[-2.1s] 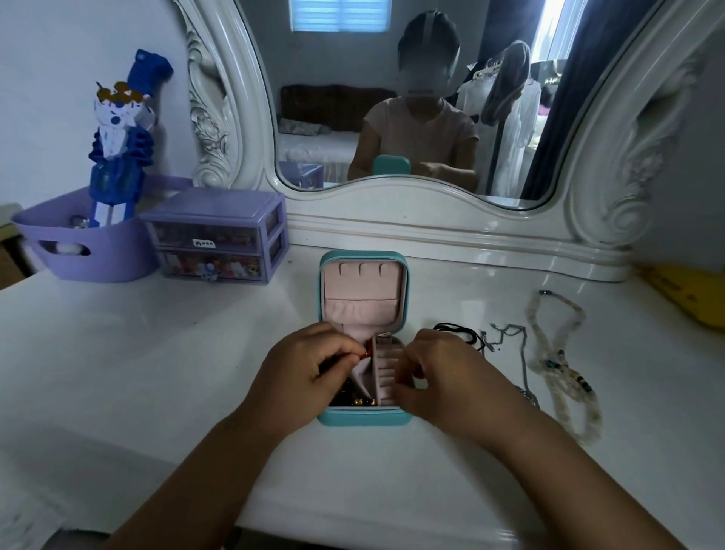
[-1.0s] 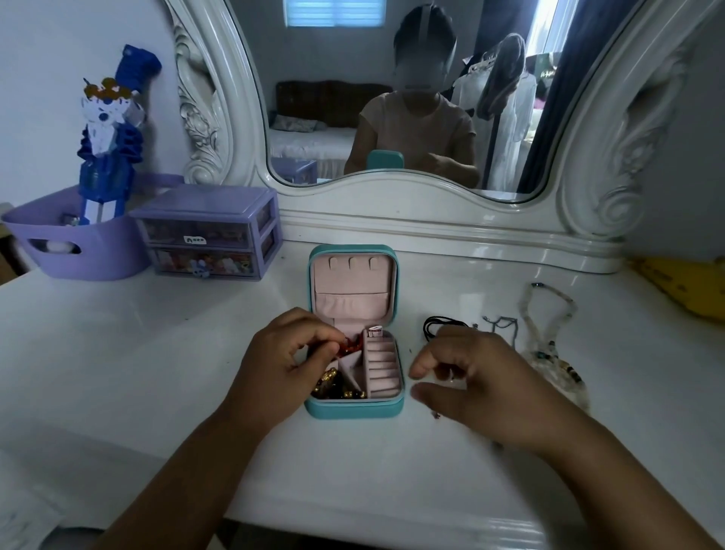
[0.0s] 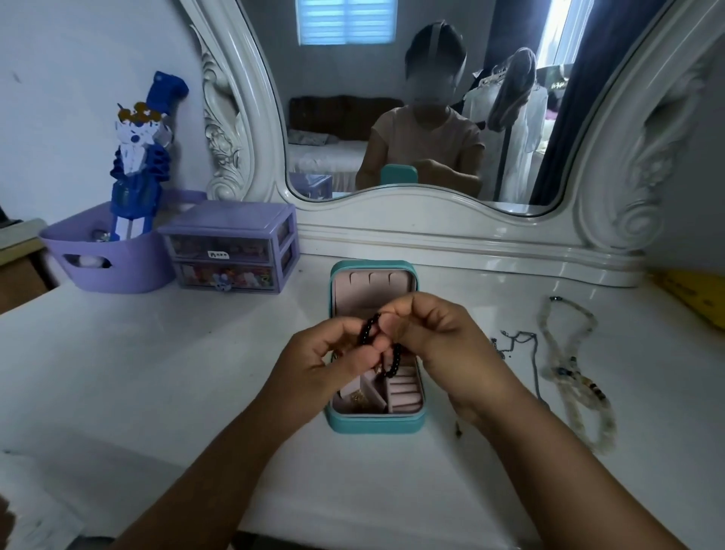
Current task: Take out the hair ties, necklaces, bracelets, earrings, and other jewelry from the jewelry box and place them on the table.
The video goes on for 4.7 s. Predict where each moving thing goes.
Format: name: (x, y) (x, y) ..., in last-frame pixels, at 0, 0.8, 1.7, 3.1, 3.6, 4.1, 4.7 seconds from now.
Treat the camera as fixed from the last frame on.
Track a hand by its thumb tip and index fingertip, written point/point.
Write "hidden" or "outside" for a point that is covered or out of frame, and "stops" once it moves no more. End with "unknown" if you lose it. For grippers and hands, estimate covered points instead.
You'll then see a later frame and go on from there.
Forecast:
black and gold bead bracelet: (381, 346) (567, 396) (680, 430) stops
thin gold chain bracelet: (356, 399) (356, 399) (356, 399) (367, 404) (409, 346) (554, 325) (681, 337)
left hand: (379, 345)/(383, 341) (556, 375)/(561, 379) (633, 381)/(640, 370) (372, 397)/(380, 393) (402, 349)/(400, 352) (512, 317)/(531, 314) (588, 330)/(579, 341)
right hand: (382, 319)/(373, 325) (577, 386)/(576, 386) (680, 396)/(675, 389) (400, 392)/(393, 392) (396, 371)/(398, 344) (529, 293)/(535, 285) (700, 344)/(711, 340)

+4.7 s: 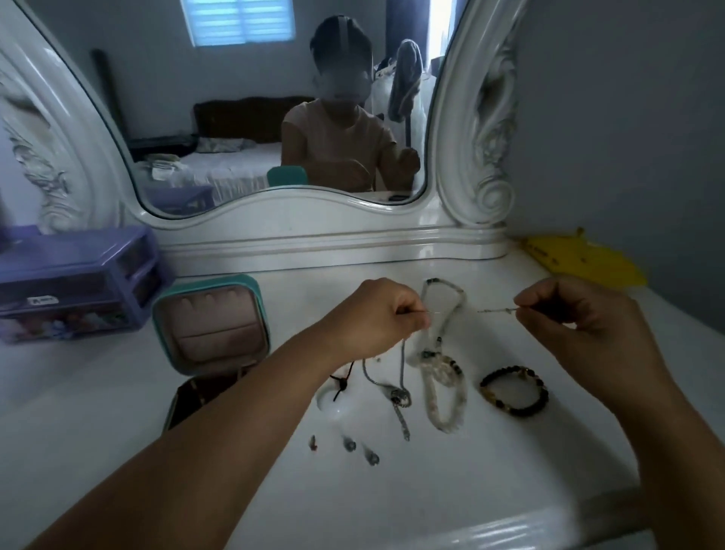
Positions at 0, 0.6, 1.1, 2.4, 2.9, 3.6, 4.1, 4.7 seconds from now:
thin gold chain bracelet: (481, 311) (524, 319) (529, 332) (454, 324) stops
black cord necklace with white pendant: (341, 383) (341, 383) (341, 383) (341, 383) (341, 383) (329, 353) stops
silver chain necklace with pendant: (389, 380) (389, 380) (389, 380) (389, 380) (389, 380) (389, 380) (374, 359) (367, 372)
left hand: (431, 312)/(427, 324) (489, 286)/(487, 290) (504, 297)/(505, 293) (287, 376)/(319, 369) (313, 372)/(329, 363) (320, 387)/(323, 388) (317, 384)/(328, 380) (316, 397)/(330, 387)
right hand: (516, 309)/(516, 306) (549, 356)/(546, 358) (554, 371)/(545, 354) (449, 350)/(448, 369) (414, 347)/(411, 363) (420, 370)/(411, 372) (408, 401)/(377, 379) (387, 434)/(362, 438)

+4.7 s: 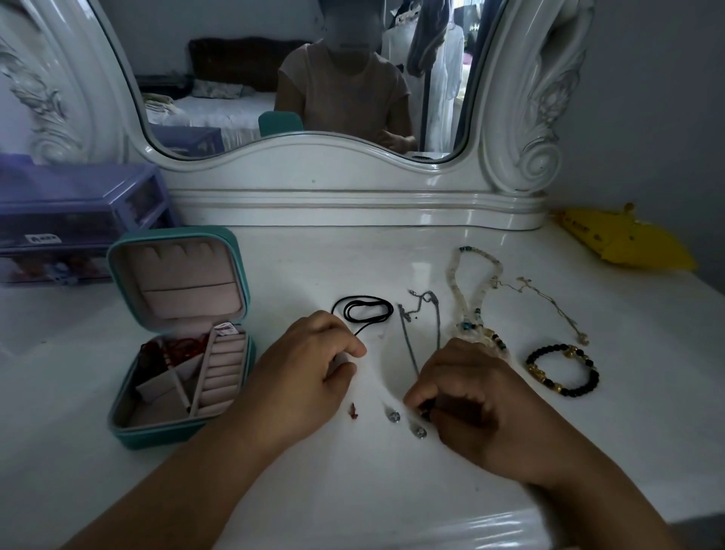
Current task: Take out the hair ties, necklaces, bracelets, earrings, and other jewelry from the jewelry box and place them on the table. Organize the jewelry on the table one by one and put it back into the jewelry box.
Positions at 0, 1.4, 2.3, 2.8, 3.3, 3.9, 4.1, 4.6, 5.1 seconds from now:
thin gold chain bracelet: (549, 301) (549, 301) (549, 301) (549, 301) (549, 301) (549, 301) (549, 301) (507, 282) (291, 241)
long pale bead necklace: (473, 315) (473, 315) (475, 302) (461, 290) (306, 284) (297, 296) stops
left hand: (351, 364)/(366, 354) (339, 355)/(347, 346) (328, 357)/(336, 355) (331, 350)/(338, 356) (332, 344)/(326, 310) (336, 338)/(332, 293) (335, 338)/(333, 293) (338, 334)/(345, 305) (346, 264)/(328, 204)
right hand: (434, 408)/(407, 411) (469, 323)/(472, 311) (463, 315)/(472, 319) (479, 254)/(464, 250) (337, 277)/(320, 275) (526, 283)/(545, 294) (568, 309)/(575, 309) (512, 274)/(531, 297) (348, 213)/(345, 220)

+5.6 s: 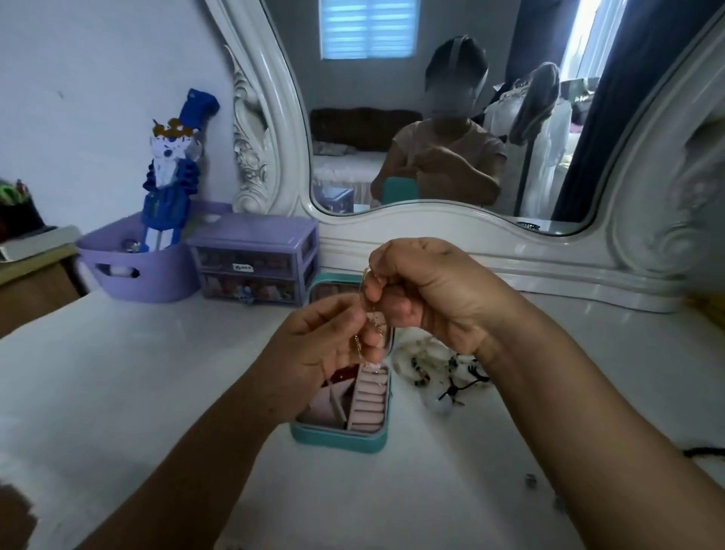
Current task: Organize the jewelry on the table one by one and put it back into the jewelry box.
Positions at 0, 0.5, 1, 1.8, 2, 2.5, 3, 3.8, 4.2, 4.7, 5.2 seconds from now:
thin gold chain bracelet: (362, 335) (308, 377) (315, 414) stops
long pale bead necklace: (428, 363) (428, 363) (428, 363) (424, 345) (435, 318) (473, 299) (465, 309) (439, 322) (410, 316) (419, 331) (397, 341)
left hand: (373, 318)/(383, 310) (318, 382)/(326, 367) (289, 381)/(309, 376) (359, 356)/(371, 353) (413, 316)/(423, 295) (446, 270)/(447, 292) (471, 337)/(477, 299) (460, 334)/(459, 290) (428, 284)/(447, 268) (444, 352)/(440, 355) (426, 390)/(458, 307)
right hand: (369, 271)/(379, 284) (296, 360)/(288, 332) (315, 385)/(302, 380) (436, 326)/(440, 335) (450, 266)/(446, 277) (495, 225)/(489, 230) (472, 272)/(463, 269) (456, 304)/(441, 306) (440, 305)/(448, 312) (431, 300)/(422, 294) (446, 317)/(388, 279)

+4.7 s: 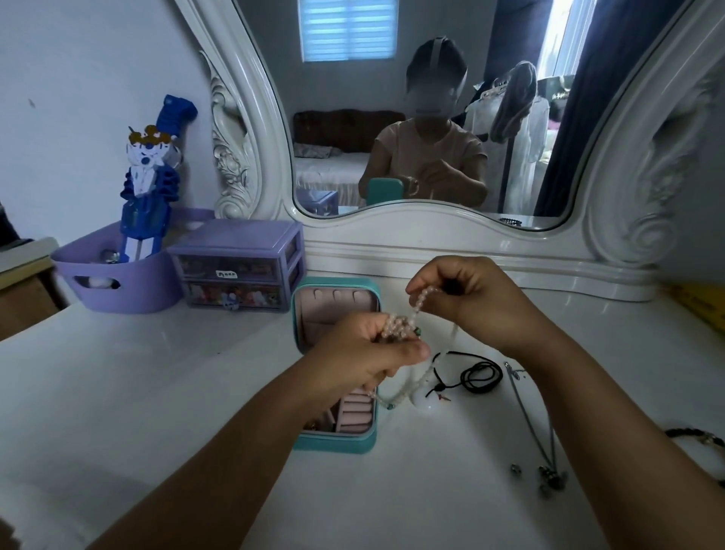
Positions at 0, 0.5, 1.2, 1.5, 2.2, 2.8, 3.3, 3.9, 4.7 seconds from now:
long pale bead necklace: (403, 330) (380, 341) (359, 327) (343, 318) (332, 355) (332, 350) (315, 377) (303, 387) (311, 406)
left hand: (428, 350)/(424, 353) (409, 388)/(440, 305) (350, 344)/(353, 352) (340, 323)/(367, 287) (346, 379)/(353, 364) (336, 354)/(336, 347) (313, 383)/(300, 390) (316, 405)/(299, 409) (309, 402)/(309, 420)
right hand: (414, 299)/(405, 293) (429, 315)/(371, 280) (395, 326)/(382, 322) (346, 329)/(344, 335) (345, 345)/(336, 344) (343, 352)/(343, 360) (330, 379)/(332, 384) (313, 397)/(321, 400) (324, 404)/(315, 404)

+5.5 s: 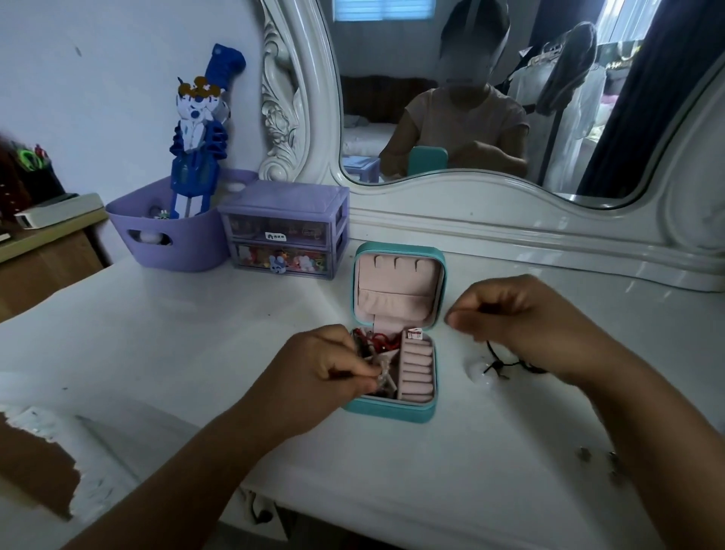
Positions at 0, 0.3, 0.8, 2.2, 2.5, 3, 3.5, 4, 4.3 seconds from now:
black cord necklace with white pendant: (506, 362) (506, 362) (523, 350) (574, 353) (488, 365) (416, 348) (360, 318) (340, 288) (357, 304)
left hand: (381, 378)/(387, 365) (377, 382)/(381, 385) (379, 368)/(376, 365) (487, 317)/(517, 326) (420, 287)/(435, 266) (382, 285)/(413, 263) (363, 286)/(394, 320) (370, 300)/(375, 246) (383, 306)/(380, 321)
right hand: (448, 318)/(449, 327) (516, 311)/(514, 318) (521, 358)/(520, 364) (475, 290)/(470, 305) (442, 327)/(436, 339) (401, 352)/(397, 370) (407, 301)/(414, 320) (387, 290)/(381, 300) (385, 321)/(376, 300)

